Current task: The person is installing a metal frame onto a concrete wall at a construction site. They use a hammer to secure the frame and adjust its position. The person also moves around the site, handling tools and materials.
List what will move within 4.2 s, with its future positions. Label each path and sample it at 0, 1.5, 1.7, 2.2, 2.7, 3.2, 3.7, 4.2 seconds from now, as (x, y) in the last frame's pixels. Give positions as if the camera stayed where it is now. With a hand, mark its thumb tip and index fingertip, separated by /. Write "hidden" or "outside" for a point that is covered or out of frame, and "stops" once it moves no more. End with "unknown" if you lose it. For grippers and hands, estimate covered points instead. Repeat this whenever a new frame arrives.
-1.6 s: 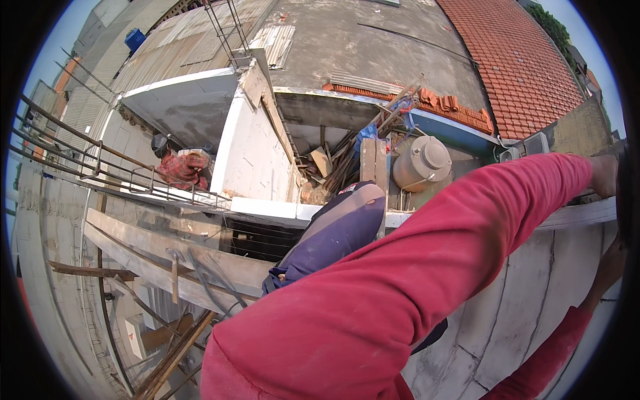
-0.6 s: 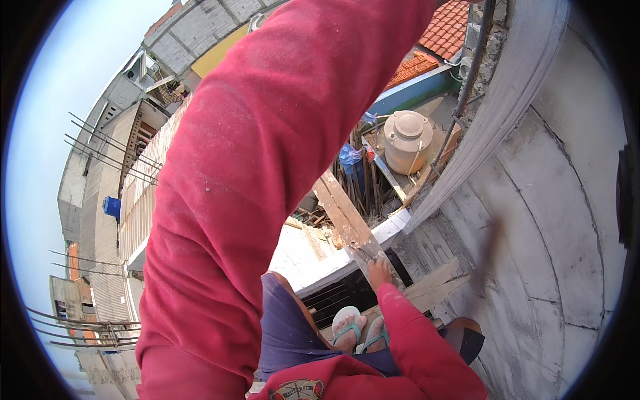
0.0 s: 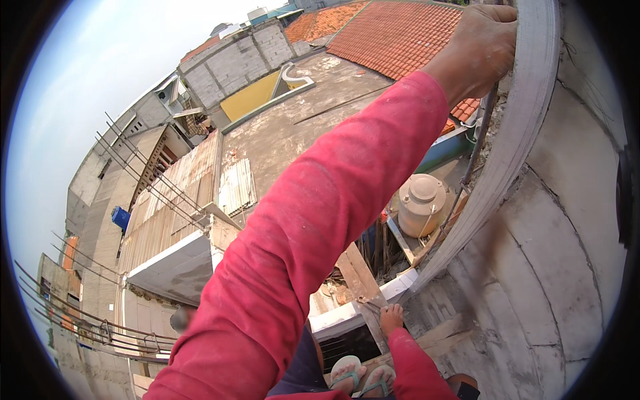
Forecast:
steel pincers with green grips: (373, 305) hidden (597, 91) hidden (603, 107) (600, 111) (592, 91) (596, 101)
left hand: (535, 30)/(540, 31) (533, 34)/(535, 47) (532, 34)/(535, 47) (524, 31)/(528, 50) (529, 40)/(535, 50) (540, 56)/(541, 52) (532, 45)/(539, 53) (536, 42)/(544, 59)

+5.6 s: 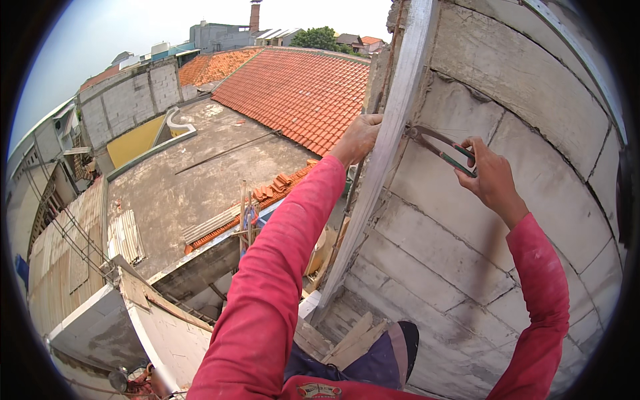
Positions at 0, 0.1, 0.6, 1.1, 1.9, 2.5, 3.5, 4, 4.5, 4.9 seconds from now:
steel pincers with green grips: (440, 146) (443, 139) (436, 154) (437, 151) (439, 148) (443, 146) (464, 170) (428, 194) (398, 214) (393, 277)
left hand: (395, 125)/(399, 129) (394, 124)/(399, 129) (397, 129)/(402, 127) (400, 129)/(402, 132) (401, 125)/(406, 130) (402, 121)/(406, 127) (395, 125)/(402, 136) (337, 166)/(356, 181) (327, 197)/(358, 227) (285, 245)/(322, 263)
right hand: (458, 168)/(464, 146) (463, 158)/(468, 136) (460, 161)/(453, 179) (455, 158)/(462, 185) (458, 164)/(467, 170) (463, 167)/(468, 146) (484, 188)/(484, 207) (458, 216)/(466, 228) (439, 238)/(455, 227) (427, 273)/(432, 296)

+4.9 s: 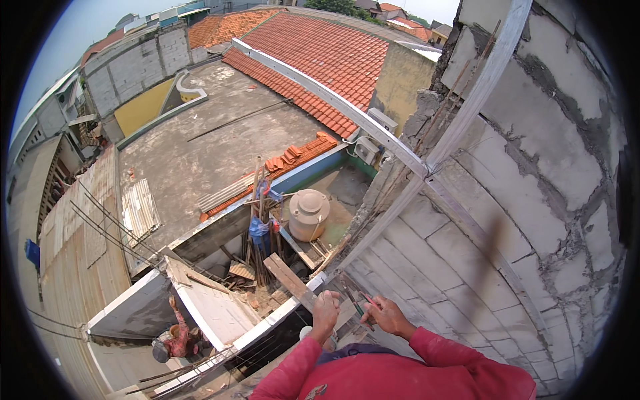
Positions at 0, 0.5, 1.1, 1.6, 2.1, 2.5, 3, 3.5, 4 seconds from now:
steel pincers with green grips: (357, 303) (326, 315) (271, 353) (276, 373) hidden hidden hidden hidden outside
left hand: (326, 289)/(336, 294) (300, 294)/(305, 295) (251, 329)/(260, 334) (264, 353)/(271, 357) (269, 371)/(269, 367) (258, 366)/(262, 371) (245, 368)/(254, 375) (290, 396)/(293, 397) outside
right hand: (366, 305)/(368, 310) (350, 315)/(349, 302) (458, 140)/(468, 131) (457, 140)/(462, 135) (440, 208)/(443, 199) (407, 198)/(409, 190) (387, 201)/(387, 194) (400, 208)/(404, 196) (314, 309)/(309, 304)

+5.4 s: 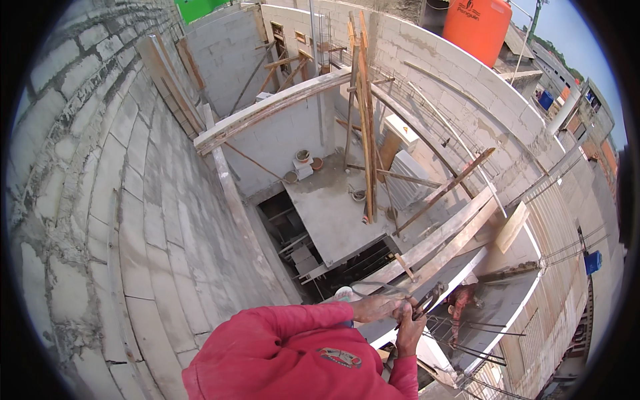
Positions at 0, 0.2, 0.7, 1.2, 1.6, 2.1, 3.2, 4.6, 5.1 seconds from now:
steel pincers with green grips: (425, 302) (432, 288) (425, 259) (412, 245) (411, 241) (389, 281) hidden (400, 272) (400, 278)
looped bundle of tie wire: (380, 287) (380, 287) (380, 287) (380, 287) (380, 287) (380, 287) (374, 291) (331, 257) (375, 250)
left hand: (398, 300)/(397, 310) (405, 291)/(405, 294) (398, 261)/(397, 264) (390, 251)/(390, 254) (386, 258)/(385, 242) (354, 277)/(348, 280) (337, 283)/(333, 289) (323, 250)/(320, 254) (370, 242)/(367, 246)
right hand: (405, 306)/(403, 305) (413, 290)/(410, 293) (408, 263)/(407, 270) (400, 253)/(403, 251) (397, 254)/(400, 257) (383, 277)/(381, 278) (380, 286)/(377, 296) (398, 275)/(403, 275) (397, 275)/(399, 279)

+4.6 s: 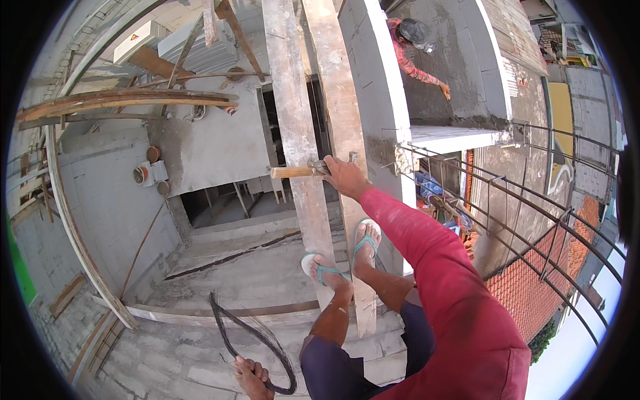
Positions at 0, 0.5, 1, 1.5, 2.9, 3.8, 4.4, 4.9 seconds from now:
steel pincers with green grips: (322, 168) (343, 290) (273, 356) (181, 293) (294, 47) (306, 63) (428, 87) (466, 50)
wooden-handled claw hammer: (305, 171) (310, 291) (193, 365) (99, 346) (204, 152) (196, 129) (138, 100) (64, 113)
looped bundle of tie wire: (252, 345) (250, 379) (210, 316) (129, 270) (214, 103) (214, 95) (201, 100) (115, 111)
left hand: (239, 361)/(246, 366) (231, 392)/(238, 378) (217, 380)/(239, 356) (125, 319)/(143, 335) (173, 151)/(204, 166) (174, 108)/(195, 129) (135, 77)/(164, 84) (72, 76)/(95, 82)
right hand: (325, 175)/(330, 164) (330, 317)/(343, 282) (263, 397)/(285, 349) (140, 350)/(188, 317) (295, 52)/(300, 51) (313, 67)/(316, 66) (428, 86)/(423, 98) (465, 55)/(455, 66)

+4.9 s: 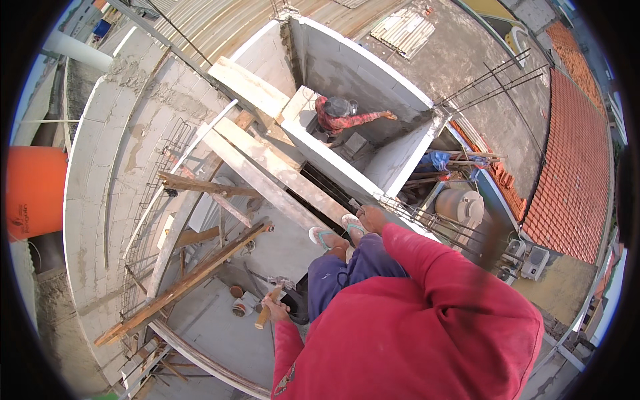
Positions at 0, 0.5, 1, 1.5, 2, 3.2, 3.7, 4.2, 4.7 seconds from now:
steel pincers with green grips: (358, 207) (376, 207) (360, 191) (329, 152) (261, 101) (173, 115) (159, 138) (136, 151) (82, 187)
wooden-handled claw hammer: (269, 306) (260, 321) (268, 311) (271, 306) (250, 280) (240, 260) (295, 245) (196, 284) (156, 287)
looped bundle of tie wire: (285, 294) (275, 312) (264, 294) (274, 291) (250, 260) (245, 239) (282, 251) (193, 267) (153, 272)
left hand: (263, 297)/(269, 292) (252, 312)/(258, 309) (262, 303)/(268, 300) (261, 301)/(266, 298) (240, 278)/(246, 271) (231, 260)/(235, 255) (271, 248)/(274, 242) (191, 286)/(195, 281) (154, 286)/(156, 283)
right hand: (358, 216)/(359, 215) (377, 216)/(375, 214) (360, 201)/(359, 200) (330, 161)/(332, 160) (263, 108)/(265, 110) (176, 116)/(178, 117) (161, 140)/(166, 138) (137, 152)/(140, 152) (84, 187)/(84, 189)

